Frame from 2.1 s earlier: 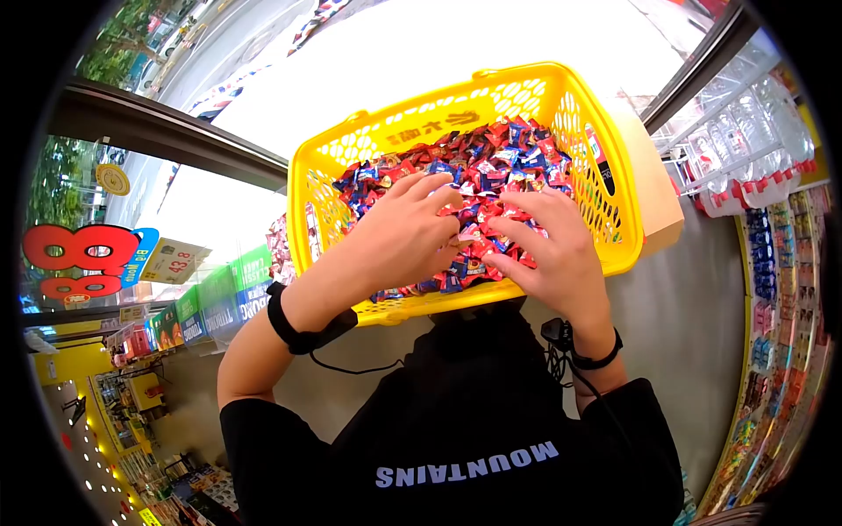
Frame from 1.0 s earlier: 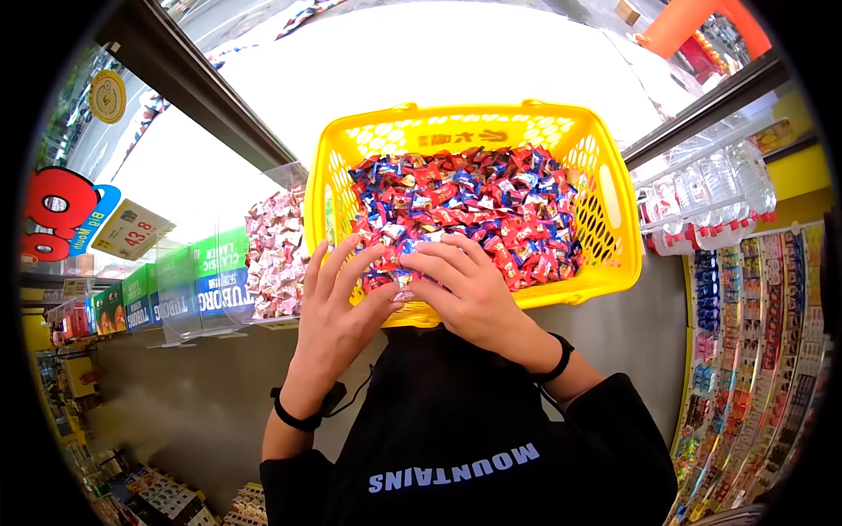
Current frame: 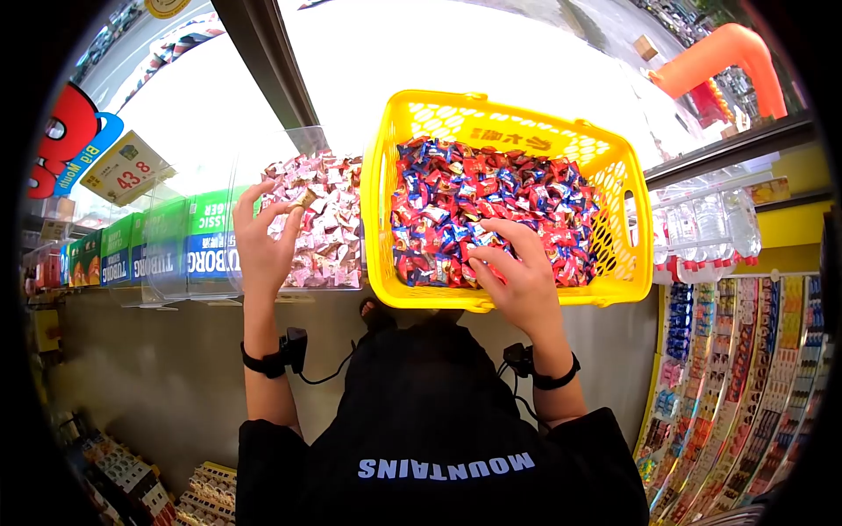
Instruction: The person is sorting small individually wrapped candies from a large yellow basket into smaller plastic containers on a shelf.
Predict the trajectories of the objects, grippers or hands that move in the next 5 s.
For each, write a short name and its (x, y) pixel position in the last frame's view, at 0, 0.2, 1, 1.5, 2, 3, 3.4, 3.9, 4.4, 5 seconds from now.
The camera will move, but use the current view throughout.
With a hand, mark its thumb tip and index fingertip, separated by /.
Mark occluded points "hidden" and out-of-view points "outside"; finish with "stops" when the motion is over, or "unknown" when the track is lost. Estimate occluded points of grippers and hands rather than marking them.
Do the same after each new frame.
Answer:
pink wrapped candy: (304, 200) (322, 212) hidden hidden hidden hidden hidden hidden hidden hidden
pink wrapped candy: hidden hidden hidden hidden hidden hidden (543, 230) (473, 261) (464, 260) (421, 240)
left hand: (297, 213)/(289, 213) (317, 219)/(309, 217) (329, 232)/(327, 214) (348, 234)/(332, 203) (345, 228)/(331, 194) (345, 228)/(331, 195) (319, 206)/(324, 175) (447, 269)/(468, 252) (445, 268)/(446, 255) (402, 242)/(414, 231)
right hand: (473, 263)/(478, 253) (475, 259)/(478, 250) (556, 232)/(558, 217) (554, 230)/(541, 188) (558, 245)/(551, 201) (549, 231)/(549, 225) (551, 244)/(563, 234) (485, 266)/(492, 260) (478, 263)/(489, 252) (485, 264)/(489, 253)

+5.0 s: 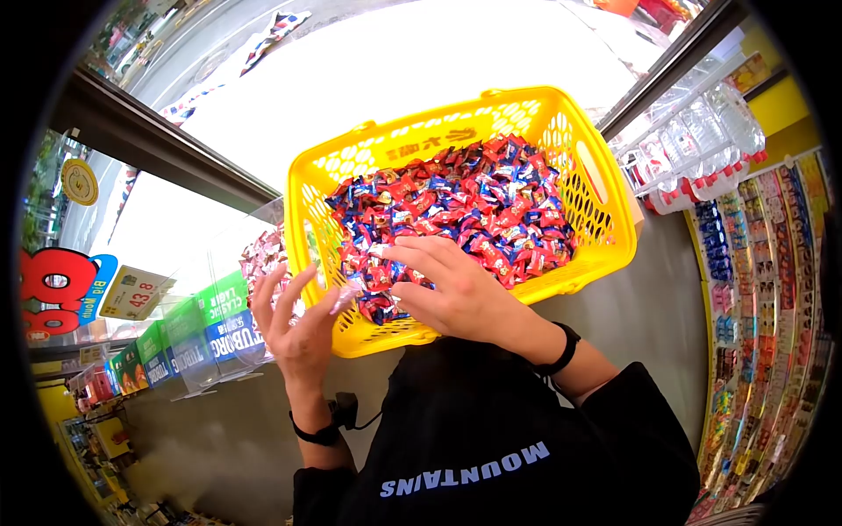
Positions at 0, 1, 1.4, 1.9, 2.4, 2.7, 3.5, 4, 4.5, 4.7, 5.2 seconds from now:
pink wrapped candy: hidden hidden hidden hidden hidden hidden (388, 309) (386, 317) (392, 322) (395, 315) (348, 307)
left hand: (334, 301)/(334, 292) (289, 291)/(276, 253) (300, 306)/(307, 277) (374, 309)/(370, 285) (376, 307)/(369, 283) unknown
right hand: (405, 300)/(406, 288) (456, 304)/(451, 290) (470, 210)/(463, 204) (469, 215)/(457, 202) (465, 208)/(461, 199) (460, 205)/(461, 201) (407, 318)/(403, 306) (408, 315)/(404, 308) (402, 329)/(399, 311) (409, 320)/(402, 306) (407, 316)/(398, 301)

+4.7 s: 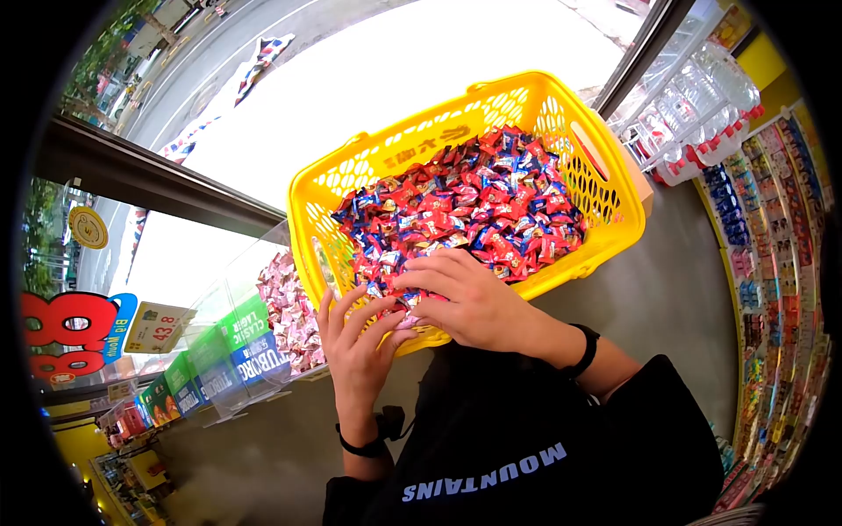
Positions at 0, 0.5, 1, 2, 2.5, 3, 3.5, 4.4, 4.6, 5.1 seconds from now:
pink wrapped candy: (409, 320) (362, 317) (303, 311) hidden hidden hidden hidden hidden hidden hidden
pink and brown wrapped candy: hidden hidden hidden hidden hidden hidden hidden (422, 311) (417, 333) (416, 319)
left hand: (409, 332)/(399, 314) (357, 318)/(351, 312) (313, 320)/(305, 327) (403, 308)/(385, 279) (400, 306)/(381, 279) (400, 306)/(382, 279) (401, 304)/(383, 279) (406, 318)/(400, 313) (416, 330)/(408, 320) (414, 325)/(402, 315)
right hand: (423, 323)/(414, 310) (421, 319)/(409, 305) (424, 311)/(416, 301) (481, 215)/(473, 210) (474, 218)/(465, 209) (465, 220)/(465, 208) (454, 279)/(451, 260) (445, 308)/(434, 294) (440, 333)/(416, 319) (428, 324)/(420, 306)

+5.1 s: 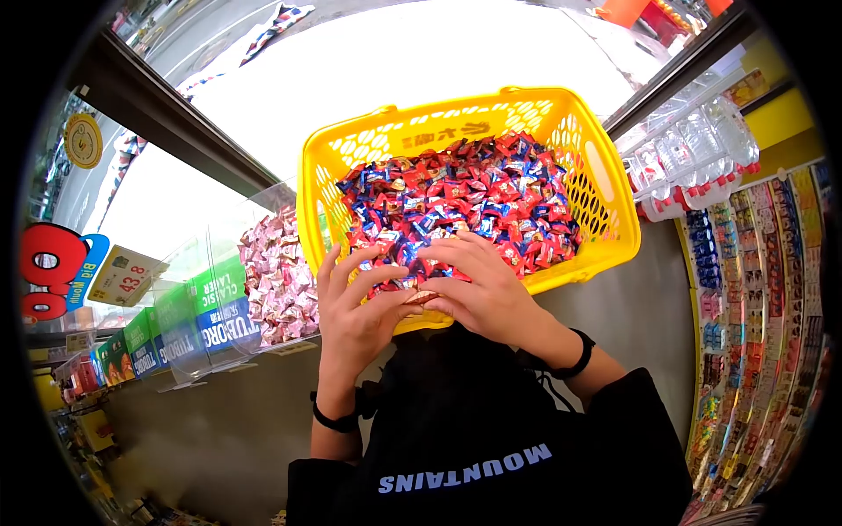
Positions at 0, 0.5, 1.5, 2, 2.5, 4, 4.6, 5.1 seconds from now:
pink and brown wrapped candy: (421, 299) (418, 300) (278, 293) hidden hidden hidden hidden hidden
pink wrapped candy: hidden hidden hidden hidden hidden (536, 251) (526, 266) (444, 279)
left hand: (416, 306)/(408, 293) (417, 309)/(410, 290) (286, 301)/(277, 297) (302, 280)/(295, 259) (445, 188)/(466, 163) (517, 262)/(515, 248) (519, 275)/(517, 258) (441, 289)/(429, 272)
right hand: (431, 306)/(428, 285) (429, 311)/(434, 291) (439, 298)/(433, 284) (439, 299)/(430, 282) (557, 237)/(559, 221) (555, 251)/(557, 236) (546, 269)/(543, 254) (465, 279)/(461, 265)

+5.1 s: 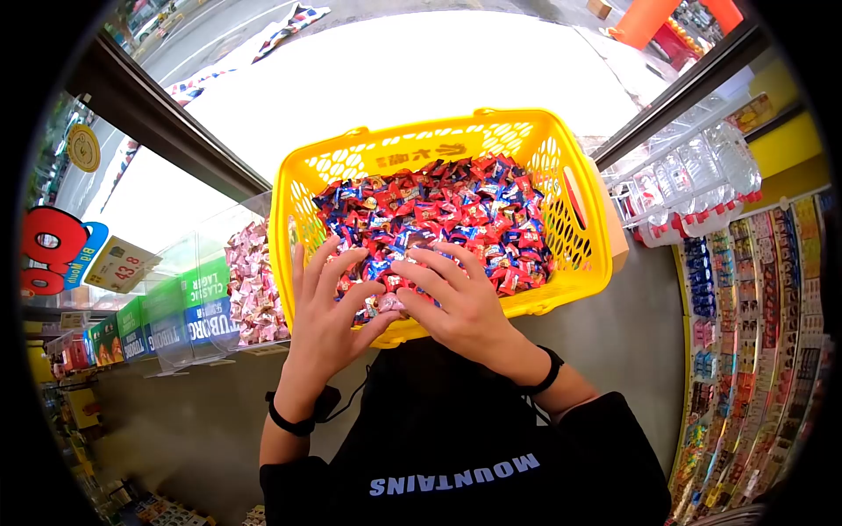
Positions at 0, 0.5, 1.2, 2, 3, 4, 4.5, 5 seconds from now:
pink wrapped candy: (391, 302) (378, 306) (258, 273) hidden hidden hidden hidden hidden
pale wrapped candy: hidden hidden hidden hidden hidden (328, 289) (342, 316) hidden
left hand: (390, 311)/(376, 295) (368, 314)/(367, 300) (255, 281)/(249, 277) (272, 301)/(257, 288) (329, 307)/(294, 255) (323, 301)/(308, 277) (333, 316)/(326, 312) (293, 291)/(292, 268)
right hand: (410, 304)/(406, 290) (391, 308)/(389, 298) (391, 302)/(394, 287) (395, 297)/(394, 281) (347, 246)/(338, 241) (336, 301)/(333, 286) (350, 329)/(345, 310) (420, 269)/(412, 249)

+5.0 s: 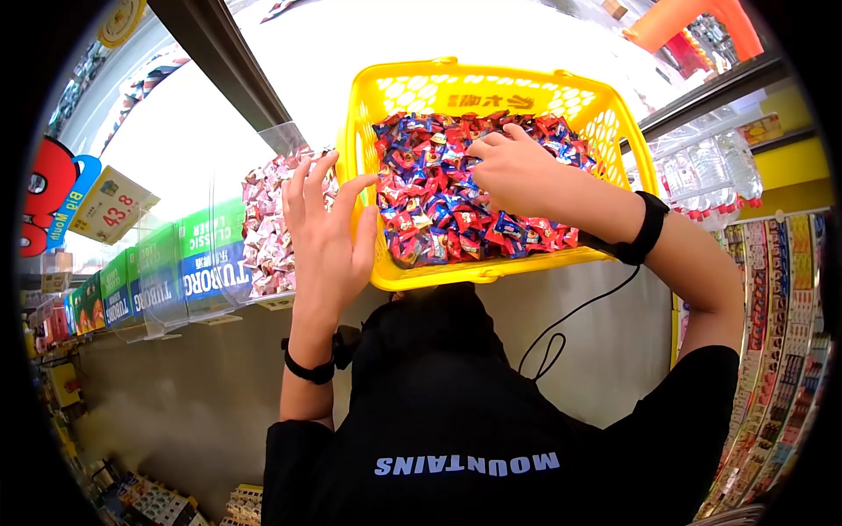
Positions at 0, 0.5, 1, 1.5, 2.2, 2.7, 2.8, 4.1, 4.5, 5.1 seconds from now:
right hand: (497, 209)/(488, 188) (450, 242)/(422, 248) (509, 190)/(462, 149) (454, 244)/(428, 227) (429, 240)/(434, 214) (433, 224)/(439, 216) (438, 236)/(440, 228) (487, 251)/(473, 224) (437, 202)/(428, 189) (427, 200)/(429, 189)

